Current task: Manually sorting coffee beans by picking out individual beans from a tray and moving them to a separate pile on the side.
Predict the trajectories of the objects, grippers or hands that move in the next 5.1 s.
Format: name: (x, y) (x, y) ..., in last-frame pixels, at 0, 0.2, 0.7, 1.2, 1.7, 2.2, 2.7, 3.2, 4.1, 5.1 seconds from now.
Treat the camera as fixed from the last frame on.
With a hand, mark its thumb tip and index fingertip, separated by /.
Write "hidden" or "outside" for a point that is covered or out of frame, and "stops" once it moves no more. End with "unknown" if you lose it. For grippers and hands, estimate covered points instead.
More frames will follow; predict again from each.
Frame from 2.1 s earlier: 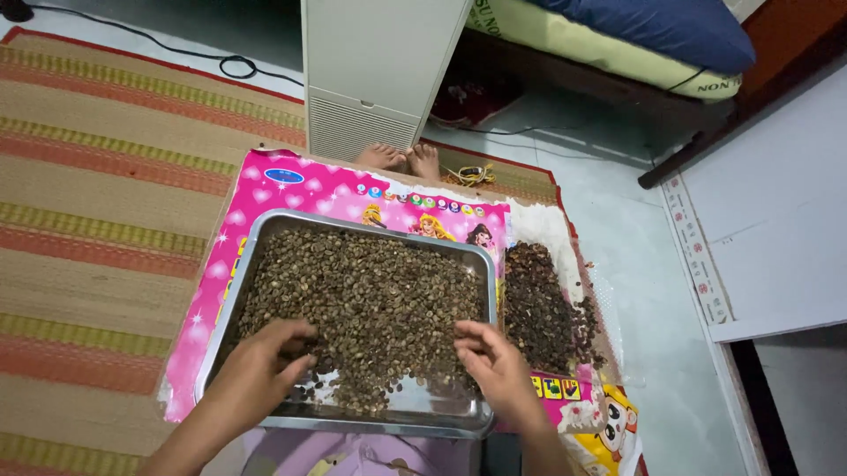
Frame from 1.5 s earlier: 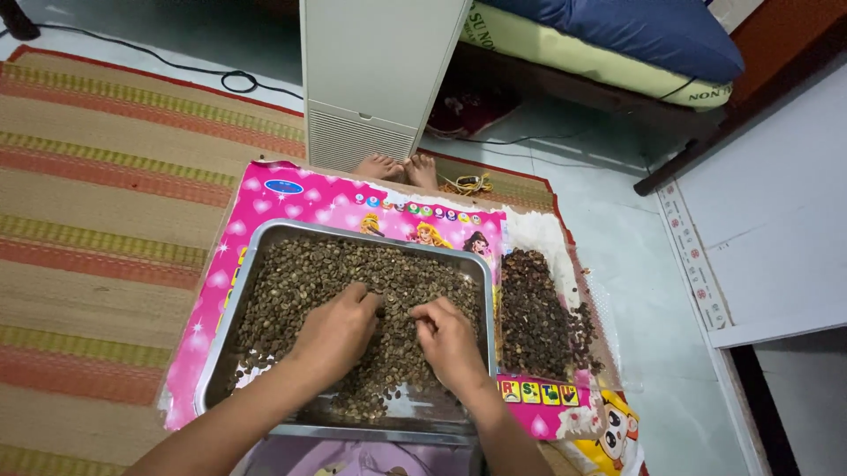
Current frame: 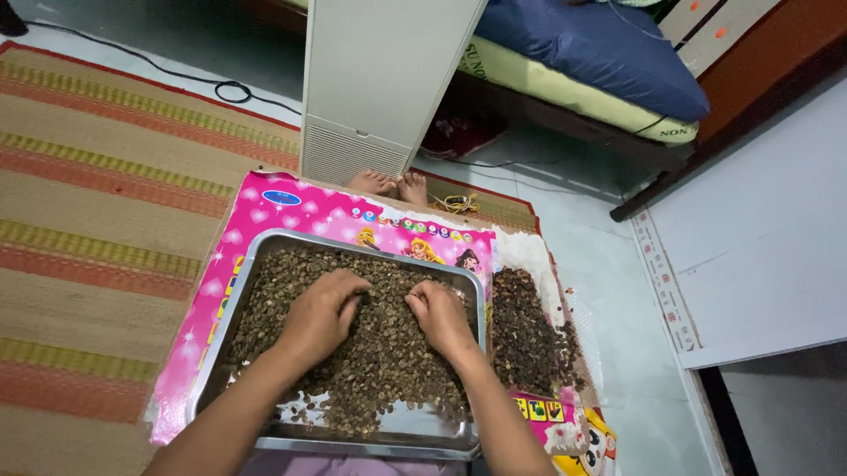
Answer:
left hand: (351, 299)/(365, 286) (353, 306)/(373, 295) (342, 289)/(350, 281) (324, 268)/(340, 271) (323, 275)/(337, 261) (363, 322)/(366, 314) (364, 310)/(363, 304) (305, 353)/(321, 364) (386, 353)/(387, 348) (315, 369)/(319, 364)
right hand: (412, 299)/(413, 298) (424, 286)/(416, 289) (422, 317)/(419, 310) (423, 335)/(422, 326) (440, 325)/(427, 316) (402, 322)/(398, 320) (426, 323)/(414, 323) (430, 363)/(427, 349) (436, 353)/(428, 345) (405, 373)/(408, 348)

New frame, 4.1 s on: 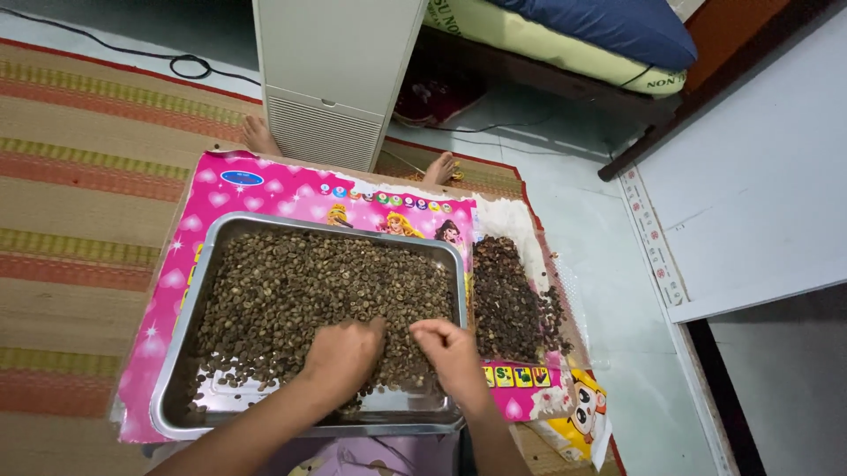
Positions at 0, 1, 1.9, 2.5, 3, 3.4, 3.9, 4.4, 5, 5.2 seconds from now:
left hand: (366, 340)/(366, 334) (289, 362)/(294, 357) (309, 367)/(313, 361) (336, 371)/(326, 370) (310, 356)/(313, 351) (294, 362)/(295, 356) (295, 331)/(296, 322) (325, 317)/(315, 321) (238, 342)/(249, 329) (226, 333)/(243, 329)
right hand: (417, 337)/(409, 329) (386, 360)/(388, 334) (418, 344)/(403, 337) (379, 366)/(378, 357) (367, 359)/(356, 355) (360, 354)/(357, 355) (376, 345)/(363, 342) (370, 344)/(356, 345) (320, 308)/(323, 304) (346, 284)/(340, 290)

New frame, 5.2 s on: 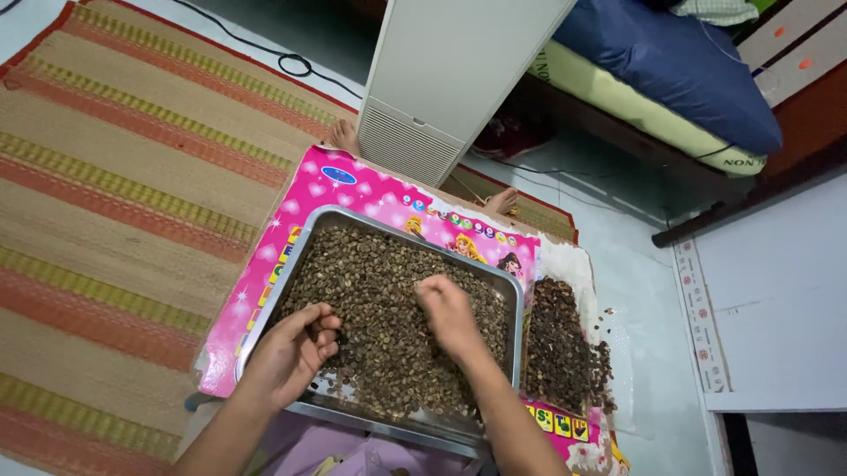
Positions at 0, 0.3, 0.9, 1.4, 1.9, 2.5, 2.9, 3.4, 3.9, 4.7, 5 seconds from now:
left hand: (312, 309)/(326, 309) (310, 309)/(327, 312) (311, 308)/(328, 313) (311, 308)/(327, 312) (319, 309)/(336, 315) (366, 318)/(379, 294) (358, 275)/(358, 276) (382, 296)/(380, 292) (379, 300)/(370, 298) (387, 298)/(380, 313) (426, 330)/(426, 336)
right hand: (421, 289)/(414, 293) (400, 308)/(396, 294) (423, 293)/(409, 289) (423, 286)/(416, 296) (402, 310)/(405, 314) (406, 315)/(401, 309) (399, 318)/(393, 306) (436, 292)/(427, 299) (453, 309)/(445, 307) (449, 318)/(441, 314) (438, 312)/(416, 328)

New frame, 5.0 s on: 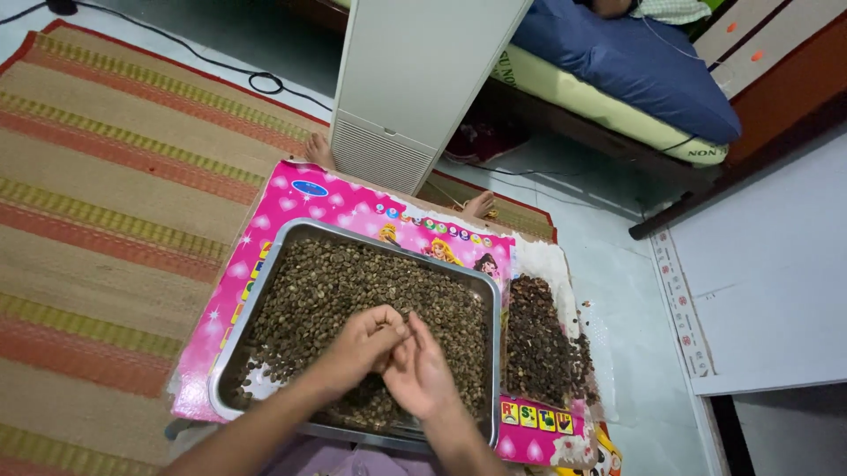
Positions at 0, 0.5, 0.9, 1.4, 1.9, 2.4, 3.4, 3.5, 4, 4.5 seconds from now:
heap of greenish-brown coffee beans: (369, 320) (369, 320) (369, 320) (384, 321) (383, 326) (389, 329) (391, 318) (392, 319) stops
left hand: (403, 334)/(404, 340) (415, 363)/(421, 361) (226, 333)/(236, 321) (333, 336)/(289, 293) (402, 305)/(405, 285) (314, 360)/(287, 311) (447, 388)/(448, 356) (431, 403)/(440, 373) (341, 335)/(357, 320) (391, 310)/(402, 303)
right hand: (416, 316)/(395, 333) (477, 328)/(463, 312) (554, 362)/(558, 349) (542, 378)/(543, 368) (514, 380)/(512, 370) (508, 385)/(505, 374) (504, 382)/(501, 372) (503, 385)/(501, 373) (498, 368)/(494, 352) (438, 347)/(426, 332)

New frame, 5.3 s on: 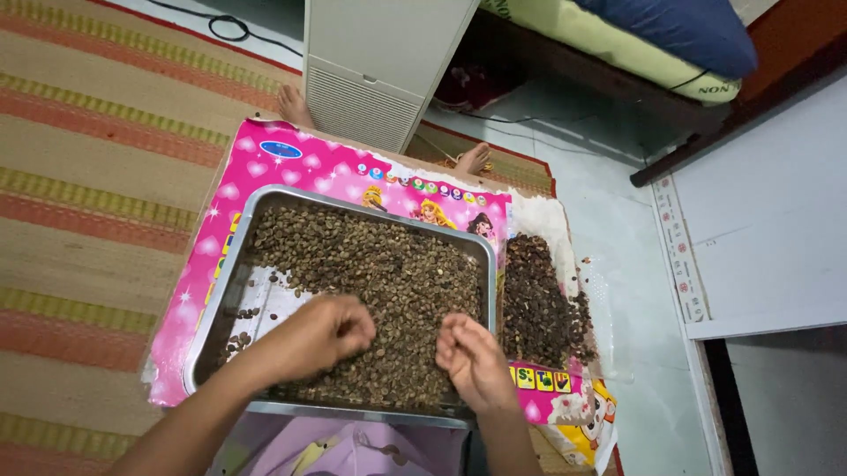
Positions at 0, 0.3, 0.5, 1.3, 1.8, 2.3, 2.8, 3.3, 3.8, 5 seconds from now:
left hand: (361, 341)/(362, 348) (369, 351)/(368, 350) (355, 348)/(355, 347) (361, 286)/(370, 302) (388, 306)/(377, 311) (350, 245)/(352, 257) (334, 232)/(341, 247) (337, 235)/(347, 249) (338, 238)/(349, 251) (347, 217)/(351, 239)
right hand: (455, 333)/(444, 323) (444, 353)/(436, 345) (447, 351)/(439, 345) (426, 328)/(415, 320) (424, 324)/(418, 316) (426, 304)/(419, 308) (417, 271)/(413, 261) (427, 257)/(425, 246) (400, 268)/(401, 267) (424, 236)/(420, 237)

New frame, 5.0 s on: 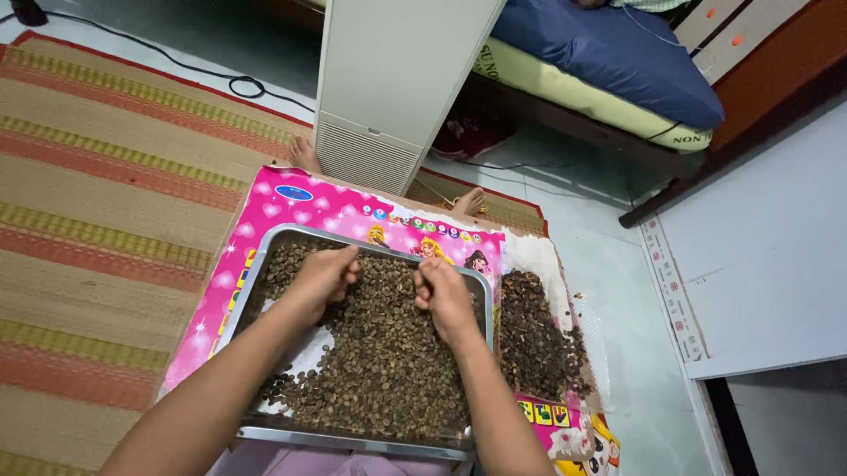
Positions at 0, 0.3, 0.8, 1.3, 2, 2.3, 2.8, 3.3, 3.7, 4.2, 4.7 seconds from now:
left hand: (353, 249)/(357, 270) (378, 285)/(370, 284) (350, 246)/(356, 264) (378, 282)/(375, 279) (390, 277)/(391, 281) (375, 294)/(373, 291) (356, 241)/(360, 254) (383, 286)/(385, 281) (384, 284)/(376, 283) (374, 287)/(372, 293) (365, 286)/(366, 292)
right hand: (425, 265)/(421, 266) (402, 277)/(401, 274) (407, 276)/(402, 278) (403, 289)/(399, 280) (437, 264)/(422, 264) (401, 292)/(401, 285) (420, 292)/(417, 286) (417, 292)/(416, 288) (443, 273)/(437, 266) (401, 296)/(395, 292) (399, 302)/(399, 295)

